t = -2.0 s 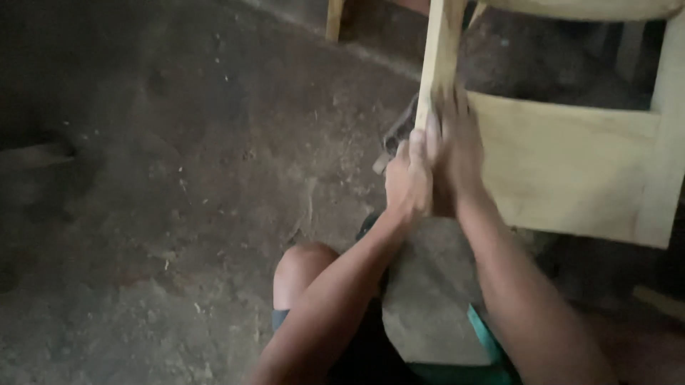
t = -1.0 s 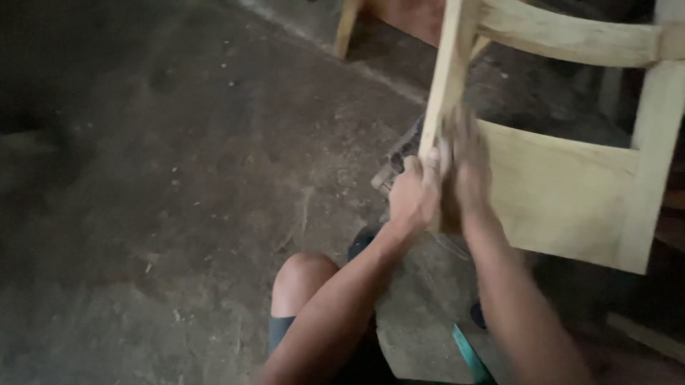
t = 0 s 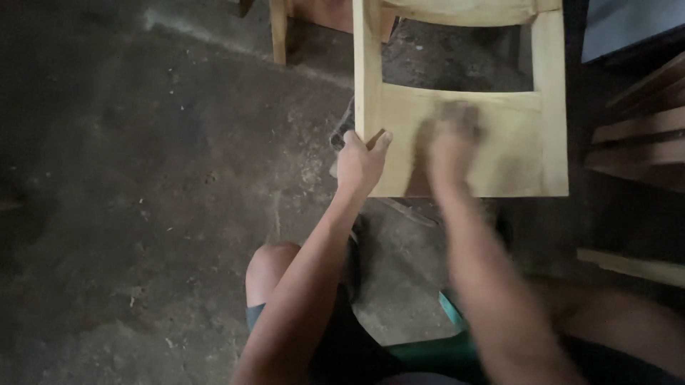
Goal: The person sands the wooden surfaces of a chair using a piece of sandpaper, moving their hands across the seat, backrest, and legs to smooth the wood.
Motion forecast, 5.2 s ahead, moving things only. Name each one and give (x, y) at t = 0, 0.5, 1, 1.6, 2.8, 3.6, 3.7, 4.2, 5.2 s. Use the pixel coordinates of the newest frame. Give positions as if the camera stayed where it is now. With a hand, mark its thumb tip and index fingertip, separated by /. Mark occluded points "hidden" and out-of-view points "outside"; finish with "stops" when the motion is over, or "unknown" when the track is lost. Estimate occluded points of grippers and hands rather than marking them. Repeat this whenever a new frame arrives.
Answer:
pale wooden chair backrest frame: (466, 107) (478, 121) (476, 129) (473, 128) (465, 132) (470, 126) (476, 124) (458, 113) (443, 114)
folded piece of sandpaper: (456, 115) (440, 110) (421, 125) (403, 185) (390, 197) (389, 179) (402, 172) (507, 109) (455, 122)
left hand: (389, 135)/(361, 142) (398, 141)/(371, 148) (383, 131)/(373, 148) (364, 123)/(371, 138) (339, 132)/(384, 131) (356, 129)/(374, 141) (372, 132)/(372, 149) (396, 140)/(369, 145) (393, 140)/(365, 141)
right hand: (440, 123)/(451, 105) (438, 116)/(447, 97) (432, 136)/(443, 120) (408, 206)/(406, 181) (382, 212)/(380, 190) (383, 194)/(383, 169) (402, 194)/(396, 164) (456, 127)/(462, 113) (457, 137)/(461, 118)

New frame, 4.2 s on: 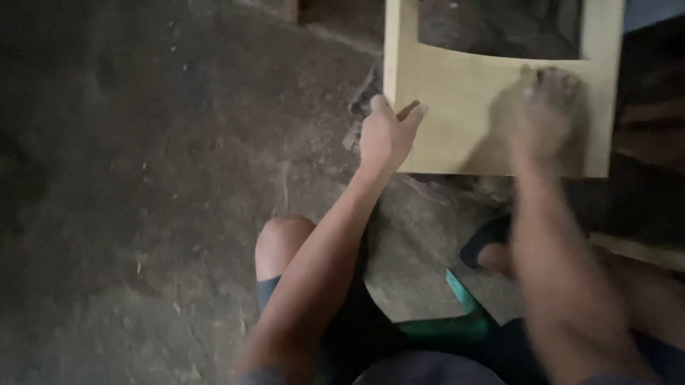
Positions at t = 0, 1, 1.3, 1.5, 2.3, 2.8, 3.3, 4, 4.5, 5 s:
pale wooden chair backrest frame: (498, 86) (480, 86) (489, 86) (497, 89) (484, 69) (495, 42) (548, 36) outside outside outside
folded piece of sandpaper: (551, 83) (486, 96) (524, 154) (434, 163) (592, 66) (499, 26) (557, 47) outside outside outside
left hand: (423, 113)/(391, 116) (421, 112)/(388, 112) (422, 111)/(390, 111) (425, 112)/(392, 112) (412, 95)/(391, 95) (418, 114)/(411, 103) (487, 153)/(450, 28) (581, 227)/outside unknown
right hand: (490, 102)/(497, 86) (487, 113)/(493, 92) (503, 166)/(518, 145) (438, 199)/(436, 167) (593, 74)/(583, 78) (476, 33)/(494, 33) (522, 26)/(514, 33) outside outside outside

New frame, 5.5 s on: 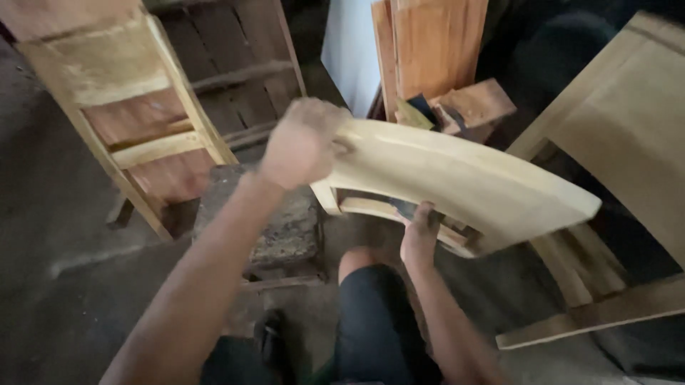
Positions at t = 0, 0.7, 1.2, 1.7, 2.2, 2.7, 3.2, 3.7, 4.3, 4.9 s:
pale wooden chair backrest frame: (439, 187) (398, 180) (397, 188) (392, 189) (395, 192) (406, 186) (396, 185) (414, 182) (411, 190) (399, 185)
folded piece of sandpaper: (407, 210) (367, 149) (422, 161) (392, 147) (371, 158) (312, 156) (291, 149) (319, 156) (285, 153) (447, 157)
left hand: (348, 151)/(346, 121) (371, 166)/(355, 132) (385, 177)/(354, 133) (379, 178)/(349, 130) (355, 166)/(342, 120) (328, 169)/(296, 139) (326, 170)/(290, 132) (334, 163)/(303, 135) (328, 157)/(301, 132) (326, 160)/(283, 139)
right hand: (427, 204)/(420, 195) (375, 165)/(368, 134) (433, 173)/(404, 154) (402, 173)/(385, 157) (376, 171)/(363, 147) (320, 167)/(294, 137) (307, 171)/(279, 144) (326, 159)/(308, 140) (298, 160)/(280, 130) (441, 172)/(435, 154)

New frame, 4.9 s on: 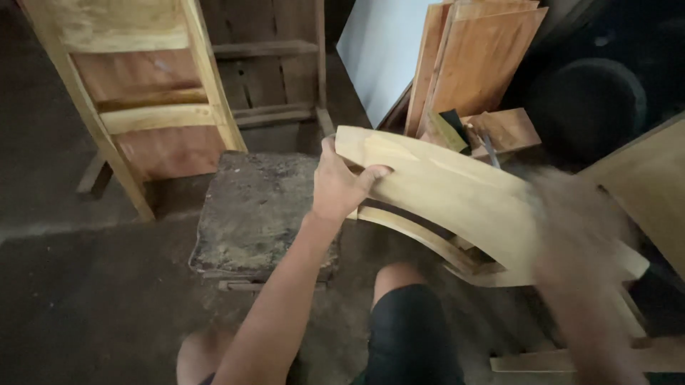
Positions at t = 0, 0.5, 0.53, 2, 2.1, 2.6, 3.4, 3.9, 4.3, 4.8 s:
pale wooden chair backrest frame: (466, 209) (480, 192) (479, 191) (465, 173) (466, 169) (459, 168) (471, 154) (477, 165) (466, 157) (464, 149)
folded piece of sandpaper: (541, 192) (470, 141) (464, 140) (642, 211) outside (564, 249) (565, 205) (615, 167) (568, 127) (569, 169)
left hand: (389, 168)/(342, 136) (445, 171)/(444, 113) (444, 169)/(444, 114) (513, 185)/(514, 125) (520, 183)/(516, 122) (509, 164)/(502, 105) (528, 156)/(530, 99) (554, 141)/(560, 88) (546, 126)/(531, 127) (560, 189)/(576, 161)
right hand: (529, 208)/(526, 187) (472, 154)/(473, 133) (470, 153)/(469, 131) (641, 231)/(637, 202) (659, 234)/(672, 216) (563, 255)/(572, 232) (553, 208)/(556, 196) (628, 172)/(645, 175) (637, 133)/(623, 129) (610, 130)/(597, 131)

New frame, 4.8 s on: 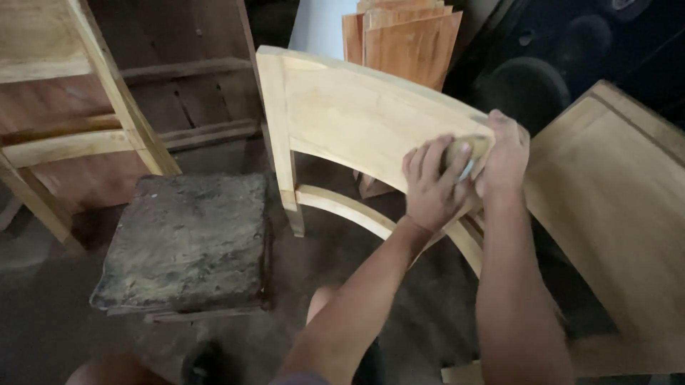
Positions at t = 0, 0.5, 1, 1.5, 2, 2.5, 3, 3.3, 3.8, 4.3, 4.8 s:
pale wooden chair backrest frame: (375, 144) (373, 144) (369, 137) (376, 148) (387, 150) (385, 172) (393, 165) (392, 176) (367, 182) (440, 210) (583, 252)
folded piece of sandpaper: (466, 155) (440, 172) (466, 140) (458, 160) (320, 158) (388, 108) (435, 116) (307, 79) (313, 132) (291, 107) (470, 125)
left hand: (463, 175)/(467, 147) (460, 181)/(463, 157) (469, 167)/(480, 139) (471, 174)/(475, 149) (323, 172)/(315, 148) (392, 135)/(397, 124) (434, 142)/(442, 119) (326, 99)/(325, 78) (288, 131)/(286, 127) (302, 98)/(322, 90) (470, 122)/(461, 127)
right hand: (501, 113)/(490, 116) (506, 120)/(497, 118) (503, 129)/(494, 143) (510, 133)/(501, 132) (518, 135)/(509, 137) (433, 164)/(490, 152) (441, 171)/(497, 156) (444, 178)/(509, 155) (441, 190)/(469, 163) (553, 288)/(609, 294) outside

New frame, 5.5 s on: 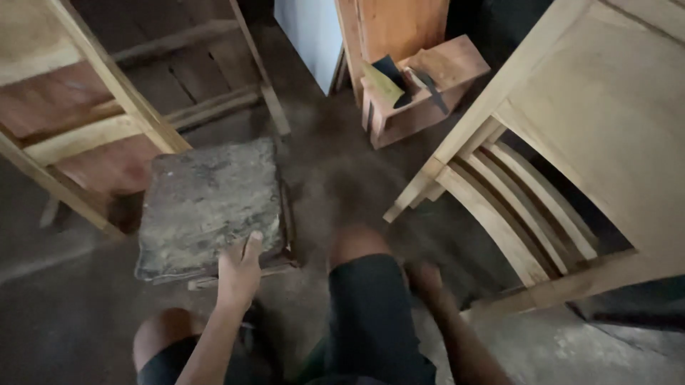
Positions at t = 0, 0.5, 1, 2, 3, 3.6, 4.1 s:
folded piece of sandpaper: (248, 240) (285, 234) (614, 150) (684, 80) (670, 83) (649, 67) (647, 154)
left hand: (254, 235)/(254, 253) (277, 231)/(277, 241) (552, 146)/(560, 75) (571, 68)/outside (572, 58)/outside (571, 64)/outside (559, 76)/(608, 7)
right hand: (397, 249)/(400, 245) (397, 255)/(400, 239) (585, 170)/(601, 155) (664, 88)/(666, 75) (649, 84)/(654, 67) (631, 85)/(639, 75) (634, 169)/(629, 153)

